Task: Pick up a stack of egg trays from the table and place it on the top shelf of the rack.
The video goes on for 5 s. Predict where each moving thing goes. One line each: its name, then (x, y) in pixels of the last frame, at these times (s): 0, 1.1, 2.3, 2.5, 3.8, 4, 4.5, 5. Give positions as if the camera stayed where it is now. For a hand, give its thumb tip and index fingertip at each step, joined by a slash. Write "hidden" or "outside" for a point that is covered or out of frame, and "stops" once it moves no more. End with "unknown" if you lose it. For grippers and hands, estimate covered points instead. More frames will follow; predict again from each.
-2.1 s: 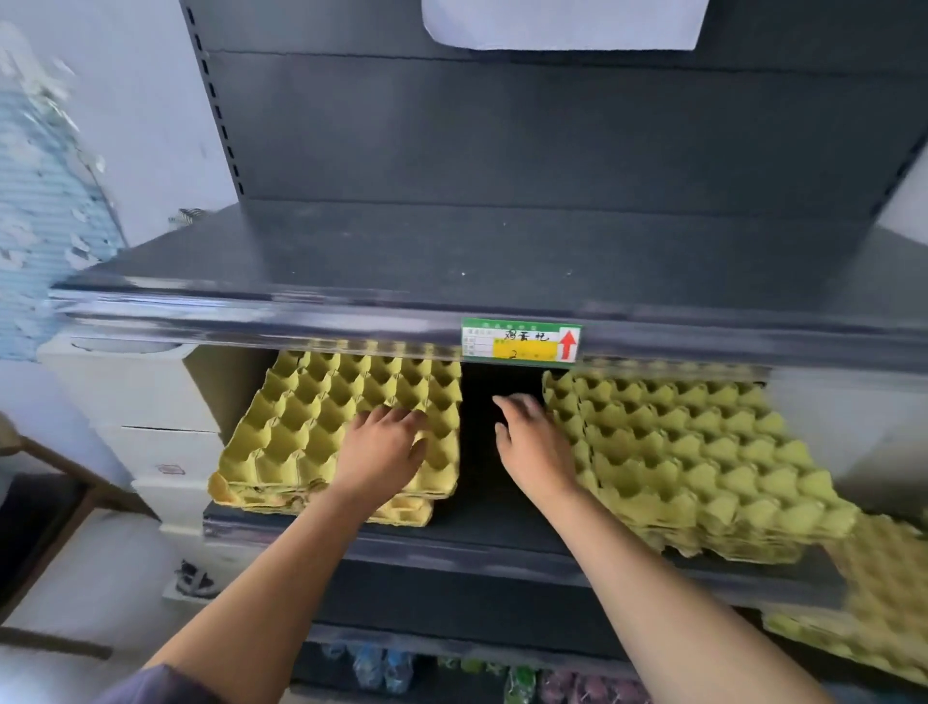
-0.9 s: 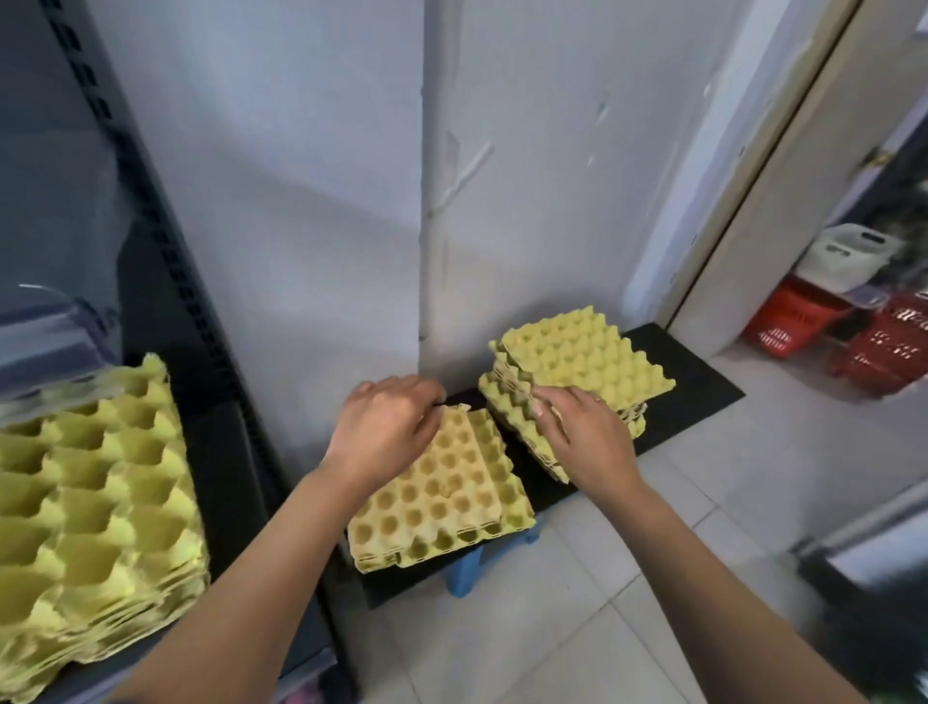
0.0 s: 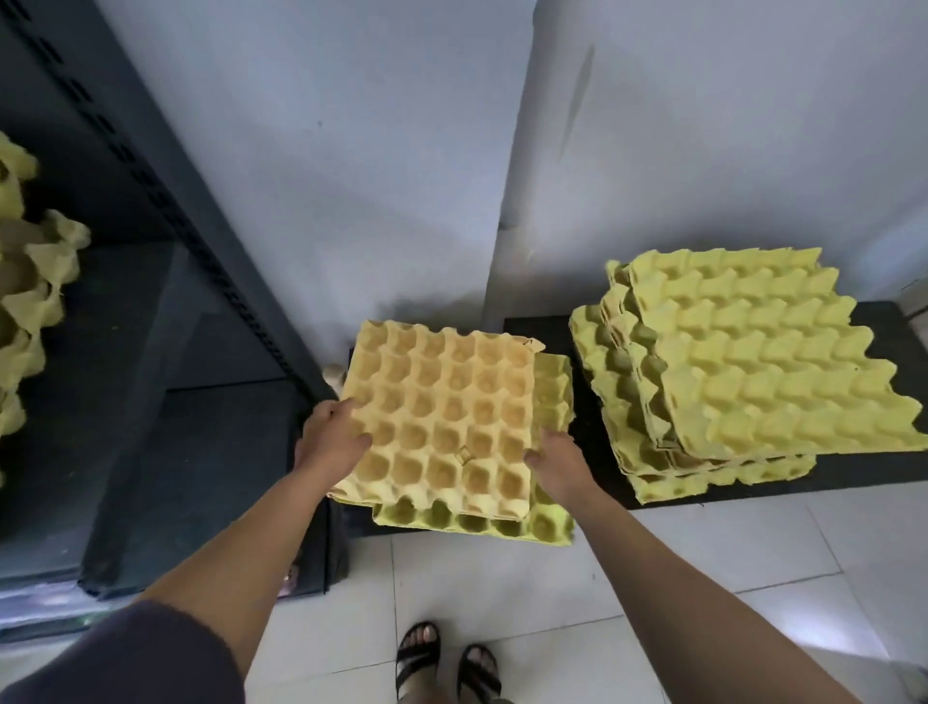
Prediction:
tan egg tray stack: (438, 418) (526, 261) hidden hidden hidden hidden hidden hidden
left hand: (368, 434)/(354, 400) (395, 289)/(331, 228) unknown
right hand: (526, 449)/(530, 441) (655, 327)/(682, 290) unknown

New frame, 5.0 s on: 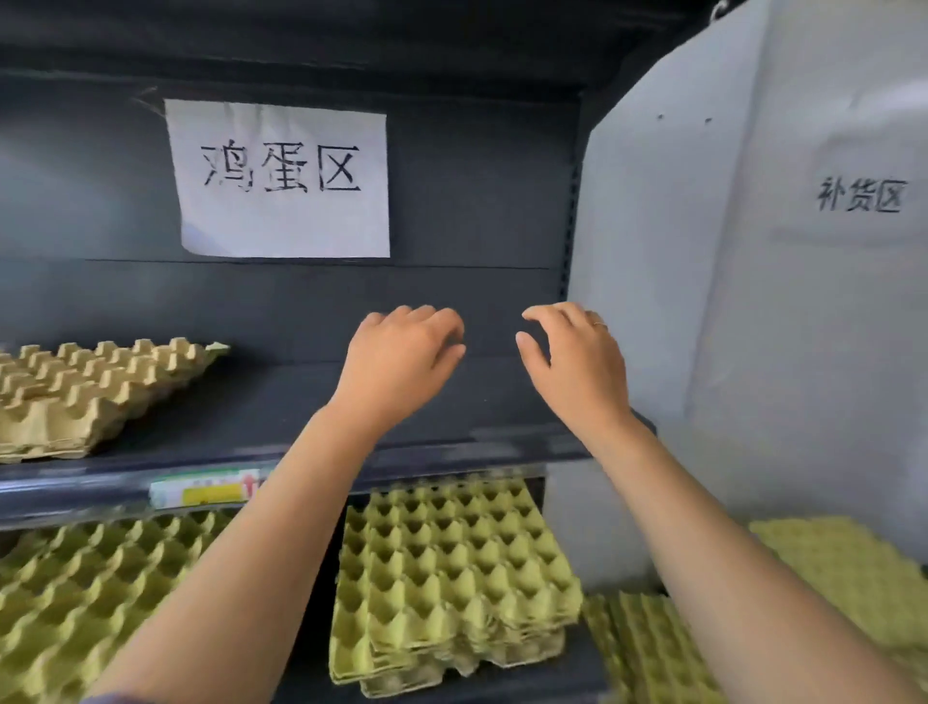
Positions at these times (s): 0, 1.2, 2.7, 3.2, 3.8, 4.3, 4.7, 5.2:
yellow egg tray stack: (848, 578) (848, 578) (863, 534) (856, 477) (790, 397) (574, 338) (470, 338) (430, 379)
left hand: (457, 337)/(454, 331) (872, 535)/(863, 524) (831, 549)/(776, 524) (827, 492)/(793, 464) (851, 436)/(823, 389) (607, 360)/(572, 328) (571, 396)/(557, 353) (514, 401)/(490, 377)
right hand: (525, 331)/(529, 313) outside (925, 558)/outside outside outside/(922, 422) (738, 377)/(732, 346) (597, 334)/(596, 305) (549, 360)/(538, 356)

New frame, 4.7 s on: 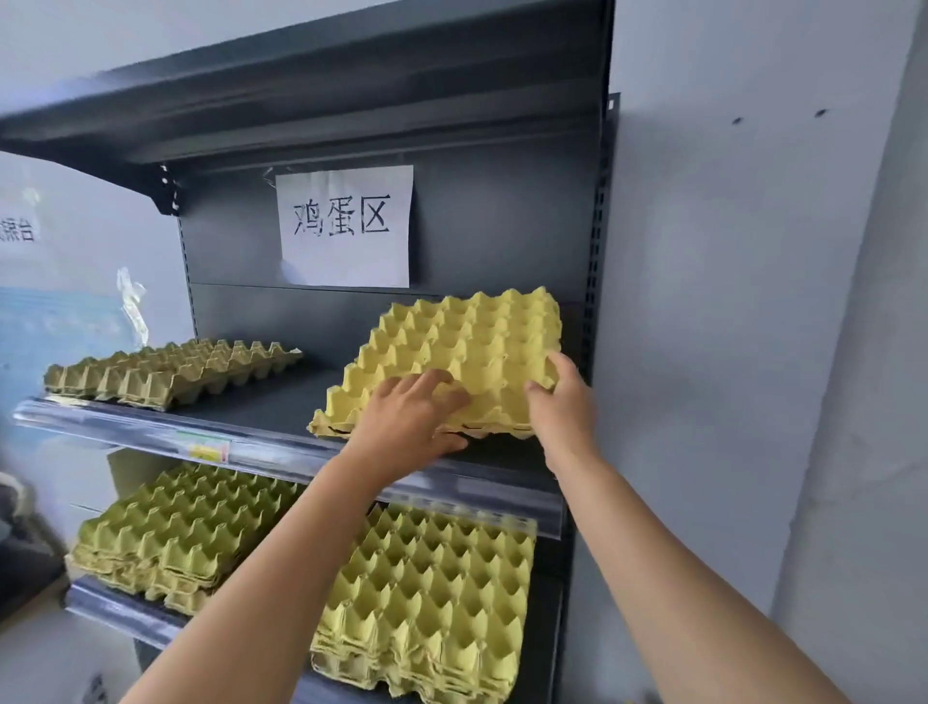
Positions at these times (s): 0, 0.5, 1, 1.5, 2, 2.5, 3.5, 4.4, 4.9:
yellow egg tray stack: (450, 366) (420, 399) stops
left hand: (468, 435)/(472, 389) (424, 429)/(423, 404) (447, 398)/(439, 382) (783, 482)/(777, 463) outside outside outside outside/(887, 644) outside
right hand: (532, 376)/(548, 344) (464, 395)/(487, 391) (470, 391)/(488, 378) (775, 484)/(770, 471) outside outside outside outside outside

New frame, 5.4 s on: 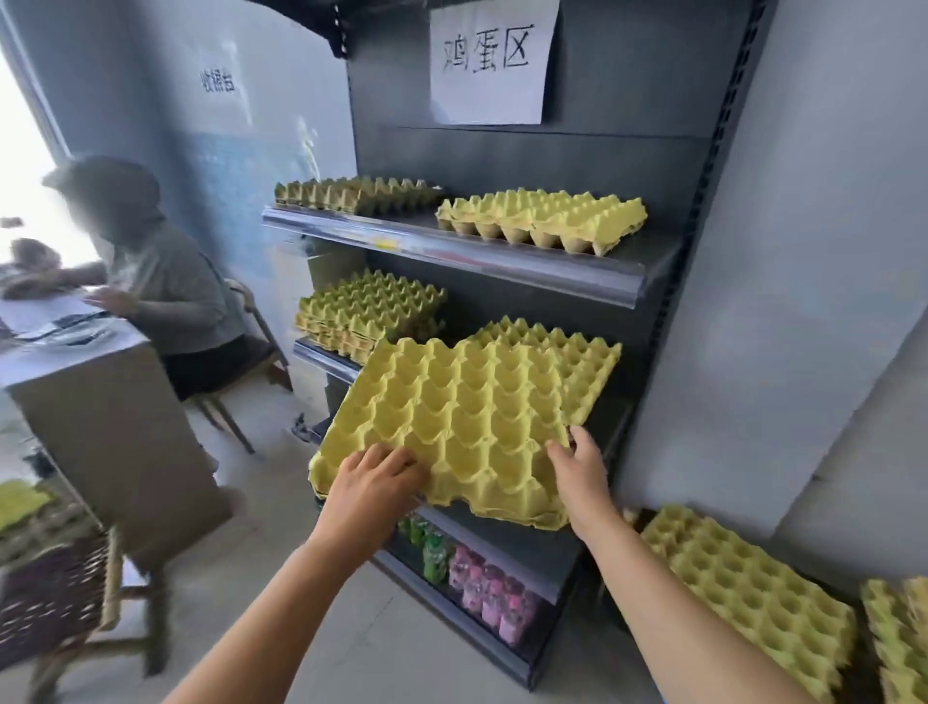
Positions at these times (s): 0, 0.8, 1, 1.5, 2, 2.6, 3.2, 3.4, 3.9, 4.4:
yellow egg tray stack: (452, 428) (371, 184) (361, 164) (346, 153) (342, 184) stops
left hand: (409, 528)/(416, 488) (327, 244)/(330, 222) (321, 212)/(323, 193) (303, 171)/(308, 153) (302, 181)/(316, 178) (339, 147)/(346, 140) (570, 232)/(588, 231) (686, 310)/(701, 309) outside outside
right hand: (551, 438)/(567, 418) (435, 179)/(464, 155) (417, 153)/(438, 130) (378, 140)/(402, 130) (373, 171)/(391, 162) (376, 144)/(384, 130) (634, 249)/(648, 231) (763, 336)/(787, 319) outside outside

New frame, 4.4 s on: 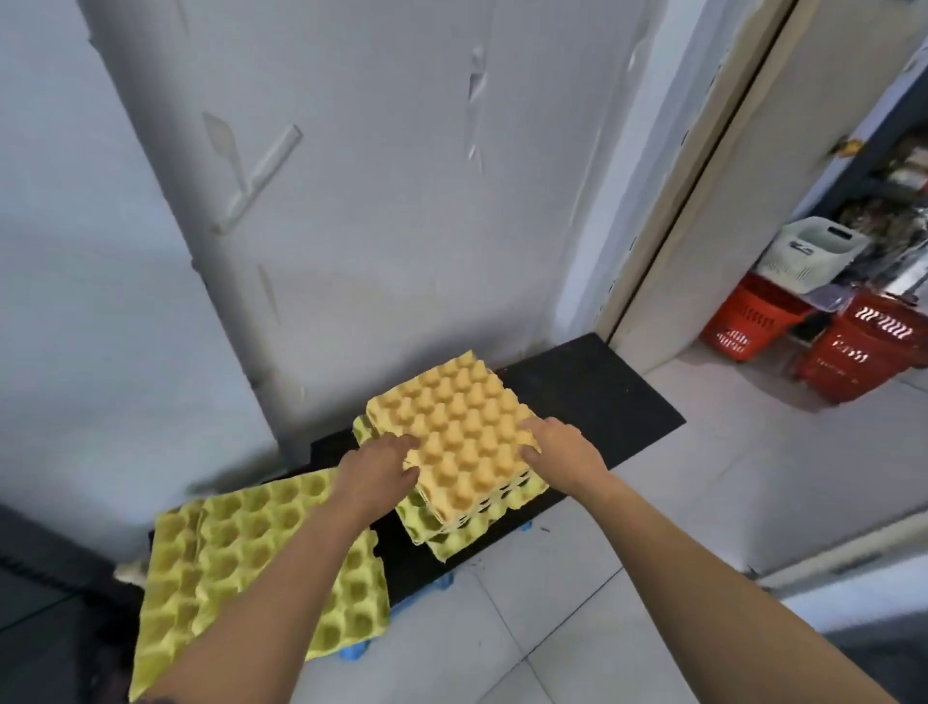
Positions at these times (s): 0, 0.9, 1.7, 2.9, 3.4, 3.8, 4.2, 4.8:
orange-tan egg tray stack: (457, 433) (462, 432) (437, 347) hidden hidden hidden hidden hidden
left hand: (415, 459)/(419, 433) (431, 463)/(399, 457) (373, 388)/(344, 376) unknown
right hand: (518, 444)/(517, 420) (509, 415)/(521, 402) (493, 328)/(490, 332) outside unknown

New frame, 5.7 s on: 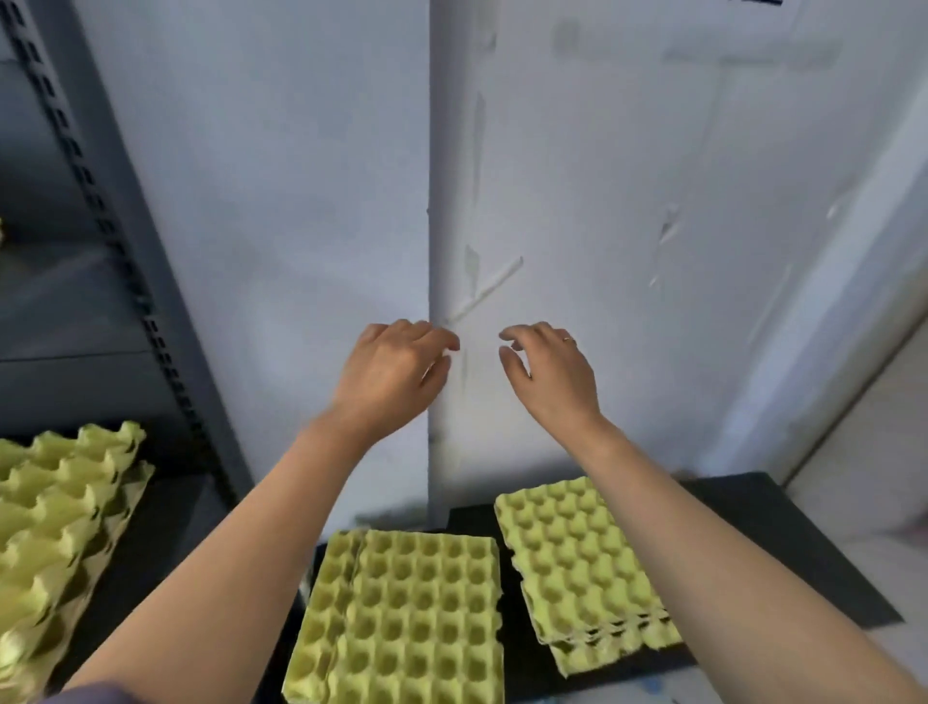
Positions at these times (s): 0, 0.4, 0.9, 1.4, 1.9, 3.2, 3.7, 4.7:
yellow-green egg tray stack: (420, 617) (420, 617) (420, 608) (422, 623) (421, 581) (234, 611) hidden hidden
left hand: (439, 355)/(449, 347) (439, 446)/(448, 437) (384, 596)/(380, 570) (370, 612)/(344, 612) (365, 585)/(339, 578) (42, 634)/outside unknown
right hand: (507, 345)/(504, 332) (501, 468)/(502, 454) (479, 591)/(490, 584) (479, 617)/(491, 614) (482, 565)/(496, 553) (439, 479)/(457, 443) outside outside

